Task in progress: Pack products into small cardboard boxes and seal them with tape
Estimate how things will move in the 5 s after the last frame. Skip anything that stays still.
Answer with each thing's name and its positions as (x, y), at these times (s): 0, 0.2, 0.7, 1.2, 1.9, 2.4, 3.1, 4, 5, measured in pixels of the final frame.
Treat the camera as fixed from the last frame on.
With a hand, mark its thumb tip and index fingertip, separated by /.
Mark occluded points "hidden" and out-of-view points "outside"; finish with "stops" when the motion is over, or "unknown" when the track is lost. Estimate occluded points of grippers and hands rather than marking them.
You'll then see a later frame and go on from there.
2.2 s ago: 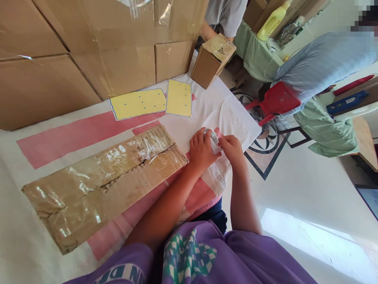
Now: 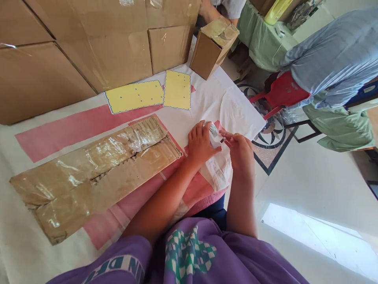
strip of clear tape: (226, 141) (227, 144) (228, 148) (225, 149) stops
left hand: (217, 145)/(212, 123) (217, 145)/(212, 123) (216, 144)/(212, 123) (218, 142)/(212, 122) (219, 142)/(213, 122) (219, 143)/(215, 123) (217, 145)/(224, 141) stops
right hand: (232, 138)/(234, 144) (236, 140)/(238, 146) (240, 145)/(241, 152) (237, 150)/(240, 155) (231, 153)/(231, 158) (227, 153)/(228, 157) stops

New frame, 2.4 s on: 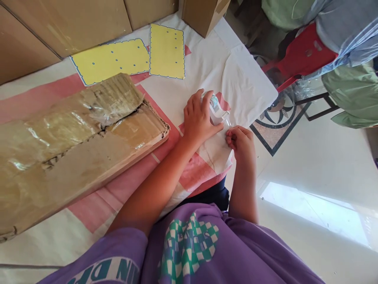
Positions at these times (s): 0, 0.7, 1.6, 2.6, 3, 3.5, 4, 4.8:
left hand: (220, 120)/(216, 94) (218, 122)/(226, 116) (221, 122)/(227, 118) (220, 122)/(225, 118) (221, 121)/(225, 119) (220, 122)/(225, 116) (219, 122)/(222, 105) unknown

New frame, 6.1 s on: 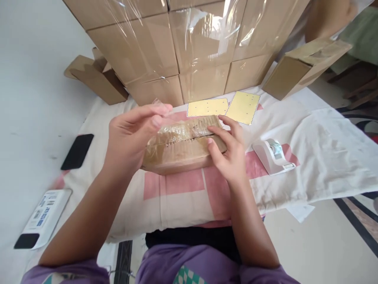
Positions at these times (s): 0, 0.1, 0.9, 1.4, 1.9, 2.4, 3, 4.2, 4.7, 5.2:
taped cardboard box: (183, 144) (183, 145) (197, 148) (190, 149) (193, 146) (194, 144) (188, 149) (188, 148) (188, 151) (191, 151)
strip of clear tape: (161, 109) (162, 115) (186, 160) (183, 138) (187, 135) (189, 137) hidden hidden hidden hidden
left hand: (164, 116)/(168, 115) (170, 124)/(170, 120) (186, 145)/(189, 151) (188, 139)/(186, 135) (190, 138)/(186, 131) (193, 143)/(186, 128) (194, 145)/(188, 131) (190, 142)/(177, 120) (188, 143)/(175, 122) (189, 141)/(177, 124)
right hand: (208, 140)/(205, 130) (209, 141)/(206, 131) (191, 165)/(199, 182) (209, 142)/(219, 116) (219, 145)/(222, 120) (220, 143)/(221, 121) (217, 146)/(222, 123) (207, 152)/(208, 147) stops

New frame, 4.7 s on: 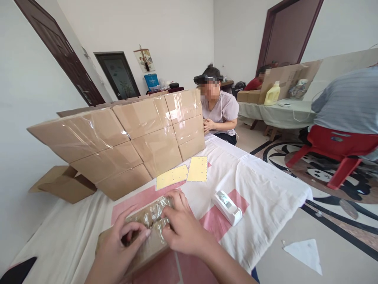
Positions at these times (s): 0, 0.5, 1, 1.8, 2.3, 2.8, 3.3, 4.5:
taped cardboard box: (146, 235) (148, 235) (148, 235) (149, 235) (144, 238) (142, 245) (137, 249) (148, 236)
left hand: (147, 226)/(137, 207) (147, 225)/(138, 209) (148, 226)/(142, 213) (150, 226)/(147, 212) (146, 226)/(142, 206) (141, 222)/(140, 208) (138, 226)/(142, 207) (142, 218)/(141, 223)
right hand: (166, 230)/(163, 224) (166, 231)/(162, 225) (166, 231)/(162, 224) (166, 232)/(161, 224) (162, 227)/(161, 222) (146, 228)/(156, 231) (145, 230)/(149, 236) (184, 148)/(171, 172)

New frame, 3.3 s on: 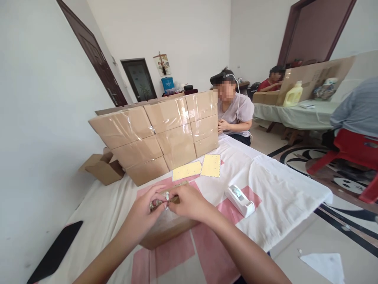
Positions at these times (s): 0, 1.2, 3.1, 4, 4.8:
left hand: (166, 200)/(167, 188) (169, 195)/(166, 201) (162, 192)/(160, 194) (170, 190)/(165, 199) (169, 194)/(166, 198)
right hand: (170, 205)/(174, 209) (206, 140)/(193, 160) (167, 198)/(159, 188) (168, 198)/(168, 188) (187, 189)/(177, 182)

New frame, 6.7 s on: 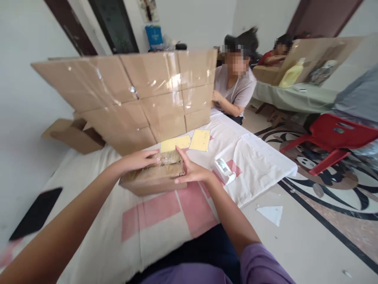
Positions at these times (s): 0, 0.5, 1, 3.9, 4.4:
taped cardboard box: (155, 172) (237, 122) (224, 114) stops
left hand: (162, 158)/(161, 152) (125, 160)/(137, 164) (151, 167)/(152, 168) unknown
right hand: (175, 182)/(174, 147) (241, 158)/(254, 138) unknown

